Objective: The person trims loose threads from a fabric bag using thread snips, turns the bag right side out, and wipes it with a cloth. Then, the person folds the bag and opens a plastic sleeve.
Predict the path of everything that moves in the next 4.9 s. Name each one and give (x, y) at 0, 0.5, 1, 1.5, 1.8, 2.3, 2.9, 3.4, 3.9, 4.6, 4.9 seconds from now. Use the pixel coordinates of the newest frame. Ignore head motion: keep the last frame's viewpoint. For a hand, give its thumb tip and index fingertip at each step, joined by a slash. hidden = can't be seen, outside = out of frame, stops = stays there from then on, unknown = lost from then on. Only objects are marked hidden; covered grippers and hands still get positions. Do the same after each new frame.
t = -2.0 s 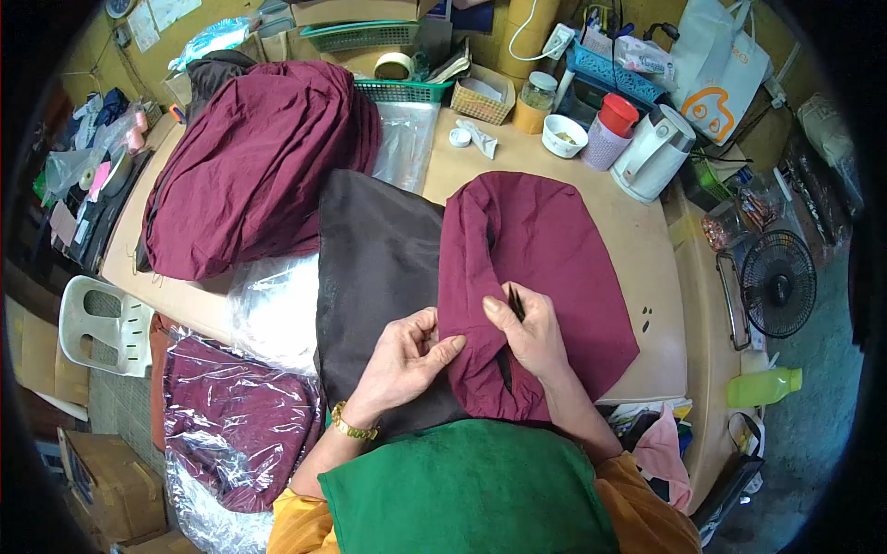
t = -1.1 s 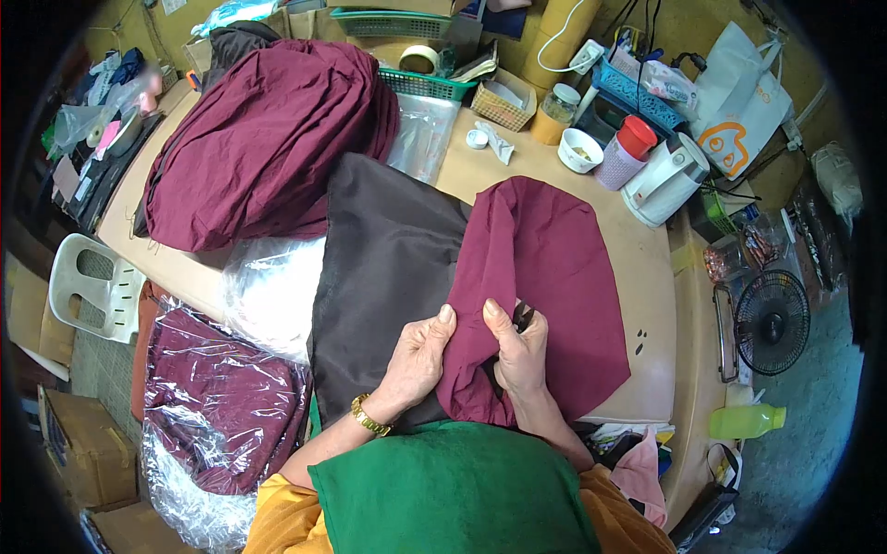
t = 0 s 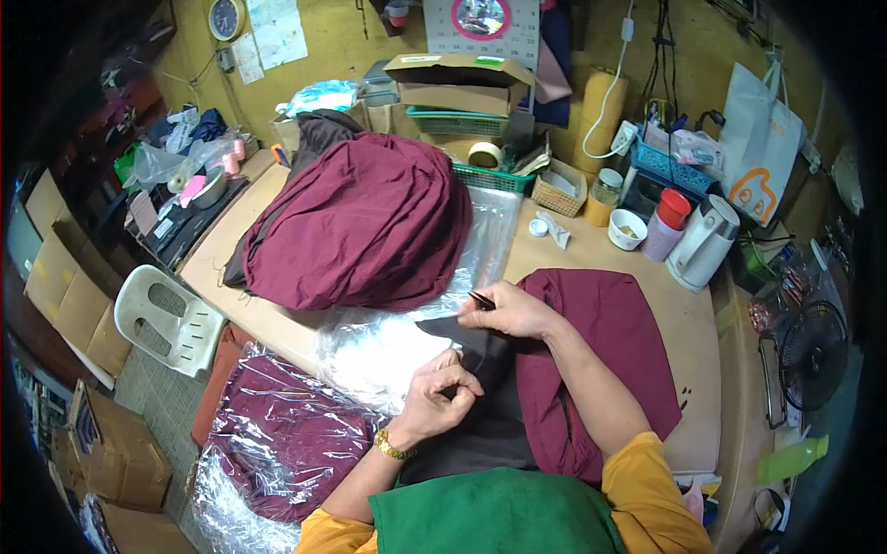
maroon fabric bag with dark lining: (547, 371) (540, 377) (541, 380) (551, 378) (560, 380) (551, 385) (544, 382) (554, 379) (543, 384) (565, 333) (564, 332)
black thread snips: (482, 301) (502, 332) (509, 354) (485, 337) (476, 338) (496, 323) (528, 317) (474, 343) (505, 334) (516, 356) (519, 356)
left hand: (466, 390)/(474, 380) (444, 330)/(453, 321) (448, 339)/(448, 319) (435, 326)/(448, 342) (444, 329)/(452, 349) (446, 334)/(454, 351) (446, 342)/(445, 346) (437, 333)/(448, 347) (438, 343)/(448, 354) (436, 348)/(431, 363) (380, 344)/(386, 352)
right hand: (460, 324)/(463, 322) (470, 341)/(483, 336) (484, 348)/(499, 348) (495, 362)/(490, 329) (483, 354)/(480, 337) (483, 324)/(493, 305) (503, 313)/(518, 320) (488, 352)/(487, 335) (475, 349)/(479, 338) (517, 365)/(516, 339) (523, 363)/(522, 337)

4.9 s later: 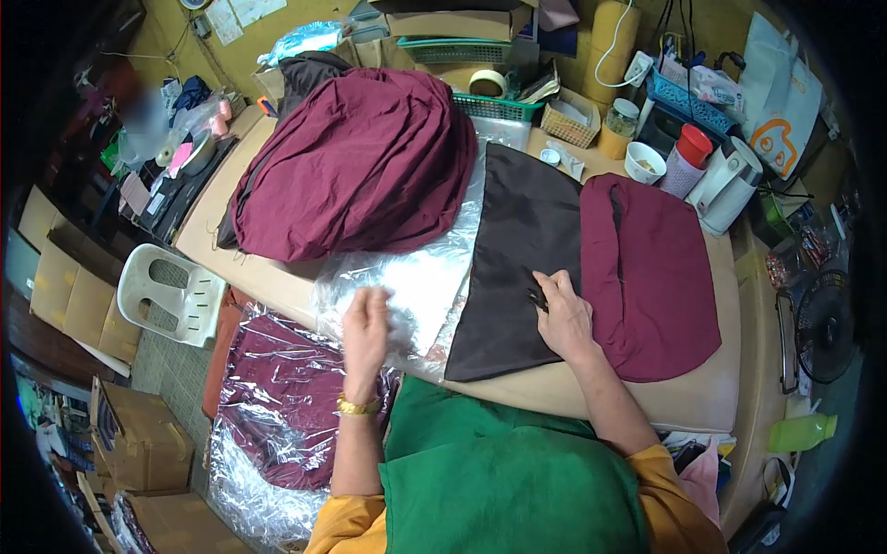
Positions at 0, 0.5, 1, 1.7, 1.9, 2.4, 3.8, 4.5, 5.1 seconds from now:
maroon fabric bag with dark lining: (585, 271) (586, 274) (585, 279) (583, 280) (580, 282) (580, 284) (579, 285) stops
black thread snips: (536, 298) (542, 300) (546, 300) (544, 302) (517, 345) (477, 386) (521, 352) (519, 354) (498, 356)
left hand: (381, 292)/(389, 299) (440, 314)/(431, 333) (463, 376)/(443, 379) (416, 357)/(428, 367) (444, 385)/(447, 399) (451, 389)/(454, 407) (431, 383)/(437, 392) (437, 382)/(438, 389) (424, 382)/(432, 386)
right hand: (541, 305)/(539, 276) (536, 307)/(543, 278) (537, 307)/(544, 282) (533, 308)/(543, 288) (505, 354)/(508, 331) (481, 394)/(487, 381) (511, 356)/(519, 342) (510, 357)/(518, 341) (481, 363)/(483, 335)

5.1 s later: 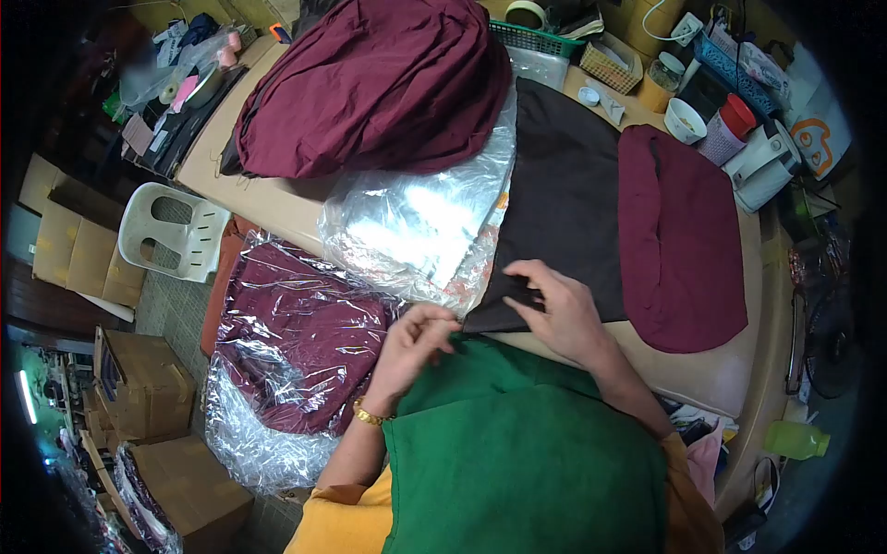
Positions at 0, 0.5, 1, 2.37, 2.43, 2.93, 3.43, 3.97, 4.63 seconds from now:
maroon fabric bag with dark lining: (618, 229) (621, 224) (626, 237) (601, 250) (610, 248) (606, 252) (589, 206) (532, 247) (541, 213)
black thread snips: (529, 295) (545, 274) hidden (672, 276) (672, 277) (676, 278) (705, 191) (670, 184) (707, 183)
left hand: (444, 319)/(451, 324) (384, 291)/(390, 322) (501, 299)/(471, 238) (594, 262)/(599, 244) (613, 261)/(616, 246) (368, 214)/(368, 236) (307, 121)/(330, 98) (632, 389)/(649, 360) (636, 264)/(630, 264)
right hand: (510, 301)/(515, 269) (517, 272)/(528, 276) (542, 291)/(552, 244) (654, 276)/(657, 253) (654, 277)/(657, 254) (656, 276)/(659, 256) (655, 190)/(653, 172) (654, 188)/(666, 174) (621, 294)/(621, 258)

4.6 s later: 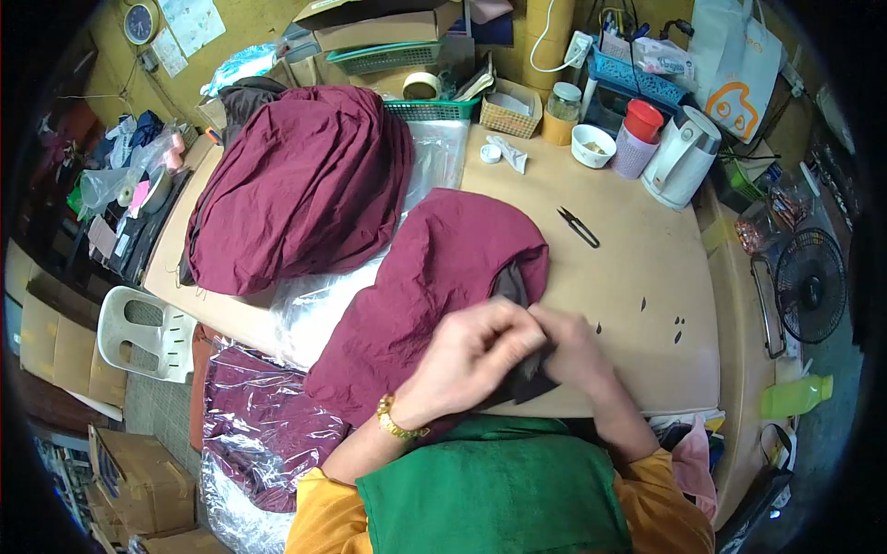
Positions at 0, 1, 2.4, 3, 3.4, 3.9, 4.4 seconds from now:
maroon fabric bag with dark lining: (432, 298) (506, 289) (472, 302) (513, 304) (507, 254) (501, 242) (473, 284)
left hand: (516, 328)/(513, 328) (530, 335)/(515, 307) (588, 341)/(590, 326) (401, 273)/(386, 272) (268, 252)/(275, 251) (465, 323)/(440, 298) (478, 336)/(464, 324)
right hand: (534, 345)/(528, 313) (583, 344)/(587, 315) (466, 330)/(463, 289) (500, 256)/(494, 231) (570, 247)/(568, 223) (555, 259)/(555, 234) (483, 376)/(476, 342)

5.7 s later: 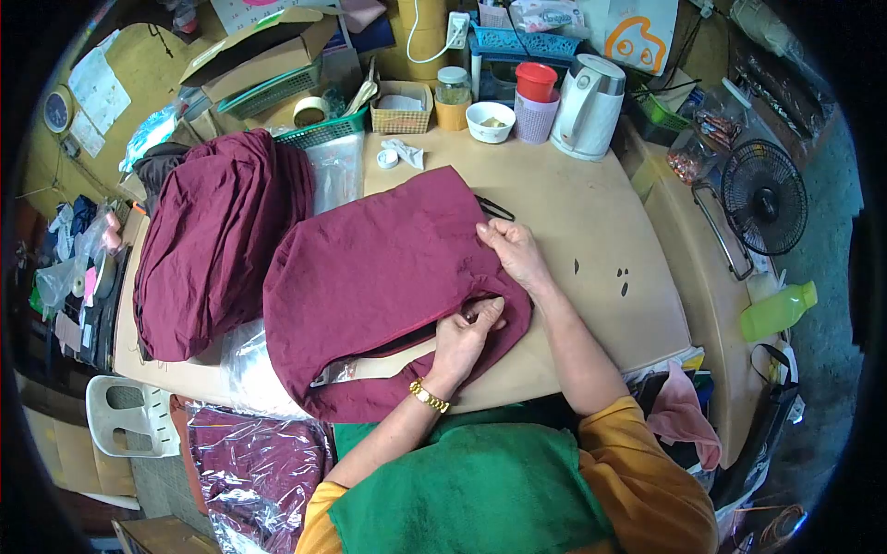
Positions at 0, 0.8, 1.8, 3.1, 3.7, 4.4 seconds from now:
maroon fabric bag with dark lining: (388, 284) (396, 284) (413, 273) (420, 296) (404, 288) (424, 281)
left hand: (500, 302)/(496, 299) (499, 311)/(482, 332) (323, 318)/(292, 304) (347, 281)/(355, 279) (317, 279)/(320, 269) (383, 373)/(352, 336)
right hand: (474, 228)/(492, 250) (490, 218)/(504, 244) (485, 274)/(480, 273) (406, 412)/(383, 405) (397, 395)/(392, 392) (391, 370)/(384, 357)

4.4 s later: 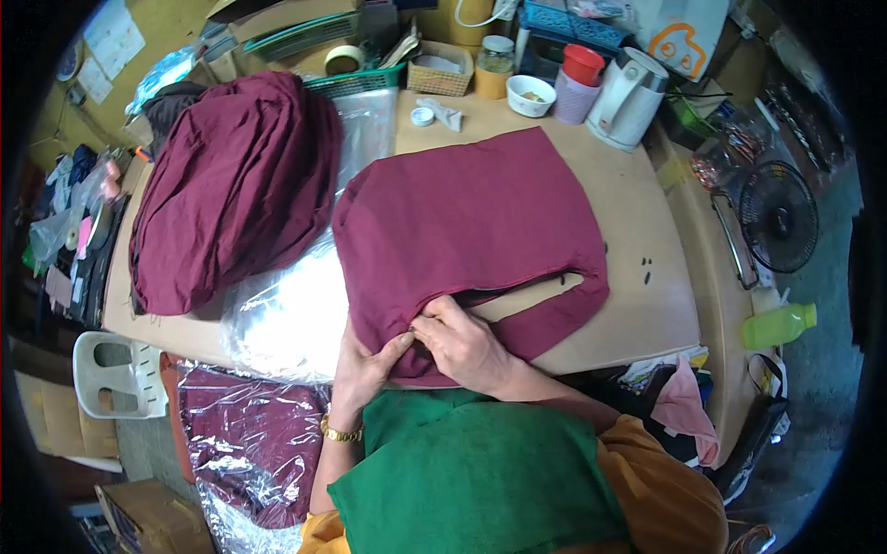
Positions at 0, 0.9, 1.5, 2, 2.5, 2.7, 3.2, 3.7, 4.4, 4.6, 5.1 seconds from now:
maroon fabric bag with dark lining: (468, 242) (474, 236) (439, 239) (430, 214) (437, 209) (436, 206) (424, 215) (427, 214) (433, 212) (437, 207) (433, 214)
left hand: (415, 337)/(379, 295) (391, 349)/(380, 346) (345, 350)/(334, 358) (524, 319)/(510, 274) (522, 259)/(503, 274) (520, 253)/(502, 270) (511, 243)/(500, 249) (482, 246)/(468, 238) (518, 287)/(486, 273) (501, 323)/(474, 312) (499, 305)/(481, 293)
right hand: (423, 334)/(418, 320) (473, 299)/(460, 293) (556, 249)/(565, 260) (560, 238)/(566, 250) (542, 244)/(524, 279) (548, 242)/(539, 266) (523, 254)/(527, 279) (531, 238)/(528, 259) (530, 240)/(505, 245) (540, 231)/(513, 229) (525, 252)/(507, 234)

